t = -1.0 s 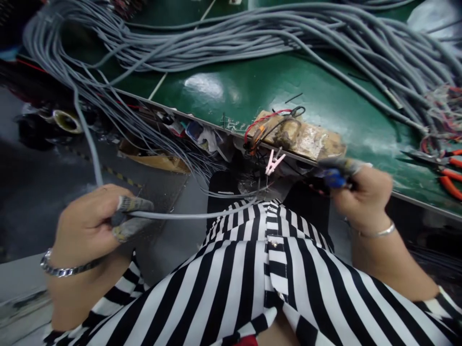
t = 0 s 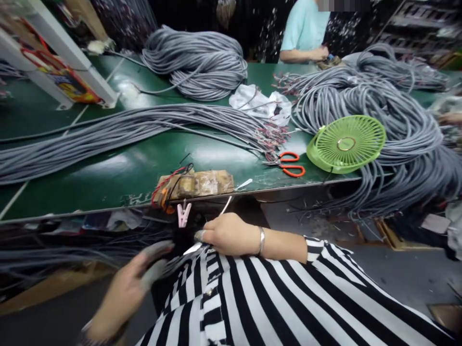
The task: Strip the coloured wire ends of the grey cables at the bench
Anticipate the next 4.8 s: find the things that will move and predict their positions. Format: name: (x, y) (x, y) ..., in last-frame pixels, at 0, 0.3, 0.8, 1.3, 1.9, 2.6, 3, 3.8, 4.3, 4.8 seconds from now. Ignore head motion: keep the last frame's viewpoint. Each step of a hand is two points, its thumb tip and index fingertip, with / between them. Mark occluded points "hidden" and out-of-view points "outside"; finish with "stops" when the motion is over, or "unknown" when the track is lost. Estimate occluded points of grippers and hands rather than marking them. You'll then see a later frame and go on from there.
grey cable: (193, 248) (205, 234) (199, 247) (192, 245) (197, 246) (196, 248) (196, 247) (199, 247) stops
left hand: (164, 263)/(171, 248) (198, 244)/(204, 237) (186, 267)/(184, 271) (187, 256)/(192, 249) (189, 257)/(193, 254) (193, 256)/(198, 250) (192, 253)/(197, 247) (201, 250)/(203, 249) stops
right hand: (212, 240)/(206, 239) (233, 211)/(225, 202) (225, 216)/(218, 205) (215, 227)/(222, 220) (220, 226)/(222, 222) (218, 234)/(218, 238) (223, 235)/(224, 236) (221, 236)/(227, 238) (230, 221)/(235, 220) (224, 229)/(228, 229)

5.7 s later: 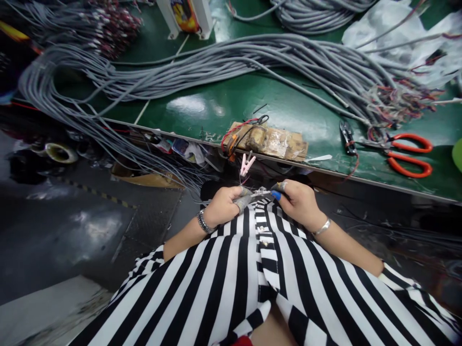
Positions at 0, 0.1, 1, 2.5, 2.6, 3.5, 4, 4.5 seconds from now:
left hand: (250, 200)/(254, 199) (251, 200)/(255, 199) (262, 203)/(254, 210) (250, 202)/(251, 202) (249, 202)/(253, 200) (253, 200)/(254, 198) (251, 203)/(251, 203) (250, 203)/(251, 200)
right hand: (276, 194)/(278, 198) (277, 200)/(276, 201) (281, 194)/(276, 189) (276, 204)/(281, 203) (277, 203)/(279, 202) (289, 188)/(291, 189) (281, 194)/(285, 192) (271, 196)/(277, 200)

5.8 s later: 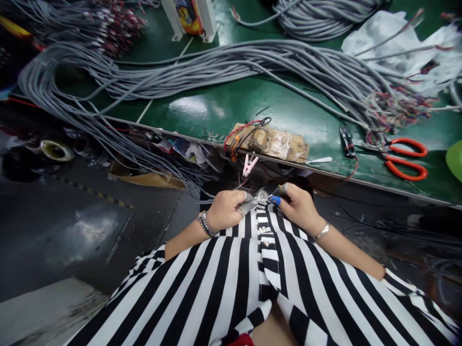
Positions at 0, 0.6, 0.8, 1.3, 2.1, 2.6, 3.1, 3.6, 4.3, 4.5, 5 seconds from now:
grey cable: (254, 200) (255, 200) (256, 203) (258, 204) (254, 201) (254, 201) (257, 203) (256, 203) (221, 200) (222, 199) (253, 203)
left hand: (251, 203)/(248, 206) (252, 203)/(251, 203) (254, 207)/(251, 209) (254, 209)/(248, 213) (250, 205)/(249, 205) (251, 206)/(249, 207) (254, 209)/(251, 211) (251, 207)/(258, 196) (261, 224)/(270, 224) (260, 216)/(271, 205) (247, 206)/(255, 182)
right hand: (275, 197)/(279, 201) (277, 197)/(282, 200) (276, 194)/(279, 198) (276, 194)/(279, 197) (286, 200)/(293, 204) (281, 199)/(289, 203) (272, 193)/(276, 196) (272, 190)/(275, 194) (275, 188)/(277, 191) (278, 182)/(281, 186) (288, 198)/(289, 198)

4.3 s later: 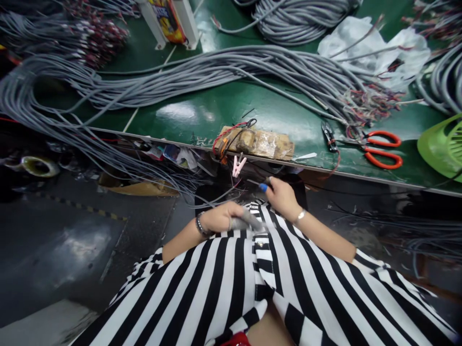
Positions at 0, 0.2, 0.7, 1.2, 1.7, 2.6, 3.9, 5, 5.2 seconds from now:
grey cable: (213, 203) (213, 202) (245, 204) (246, 204) (246, 202) (249, 200) (255, 205) (251, 202) (250, 204)
left hand: (253, 223)/(263, 222) (252, 215)/(262, 203) (240, 207)/(246, 183) (239, 209)/(247, 184) (242, 203)/(244, 199) (247, 205)/(246, 206) (253, 211)/(255, 207) (250, 209)/(247, 206) (251, 211)/(247, 208)
right hand: (266, 187)/(268, 190) (269, 181)/(272, 185) (278, 196)/(279, 195) (262, 198)/(269, 202) (265, 200)/(269, 202) (265, 196)/(269, 199) (278, 184)/(281, 188) (263, 192)/(265, 186) (263, 199)/(261, 191)

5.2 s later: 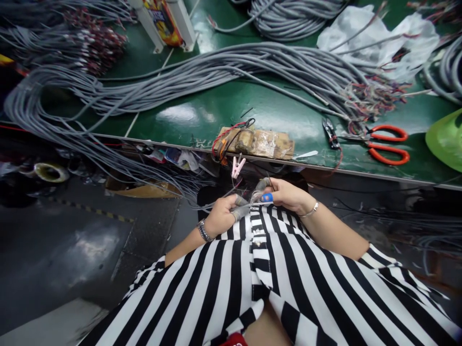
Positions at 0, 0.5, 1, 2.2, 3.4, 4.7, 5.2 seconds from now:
grey cable: (250, 205) (247, 210) (243, 199) (245, 204) (247, 202) (236, 222) (254, 209)
left hand: (251, 212)/(248, 208) (249, 213)/(244, 213) (239, 201)/(241, 203) (243, 203)/(241, 210) (247, 202)/(244, 208) (234, 223)/(232, 224) (252, 211)/(252, 210)
right hand: (263, 200)/(261, 191) (270, 181)/(274, 179) (267, 194)/(265, 188) (261, 198)/(265, 200) (263, 189)/(264, 194) (256, 217)/(269, 226) (265, 194)/(282, 205)

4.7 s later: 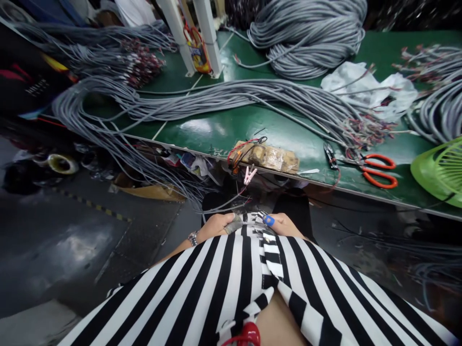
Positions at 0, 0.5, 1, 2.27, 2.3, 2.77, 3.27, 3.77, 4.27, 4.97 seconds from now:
grey cable: (244, 223) (261, 212) (270, 208) (272, 210) (268, 205) (267, 203) (264, 201) (264, 203) (265, 205) (260, 204)
left hand: (241, 223)/(238, 225) (259, 215)/(258, 214) (278, 207)/(273, 210) (264, 203)/(262, 205) (263, 200)/(261, 204) (272, 193)/(271, 195) (265, 204)/(260, 207) (264, 200)/(259, 207) (265, 208)/(263, 215) (269, 209)/(262, 207)
right hand: (263, 219)/(273, 230) (274, 198)/(286, 211) (279, 200)/(289, 215) (279, 211)/(287, 221) (279, 216)/(287, 224) (273, 203)/(278, 203) (290, 189)/(285, 192) (274, 199)/(270, 197) (269, 198)/(272, 201) (265, 205)/(269, 197)

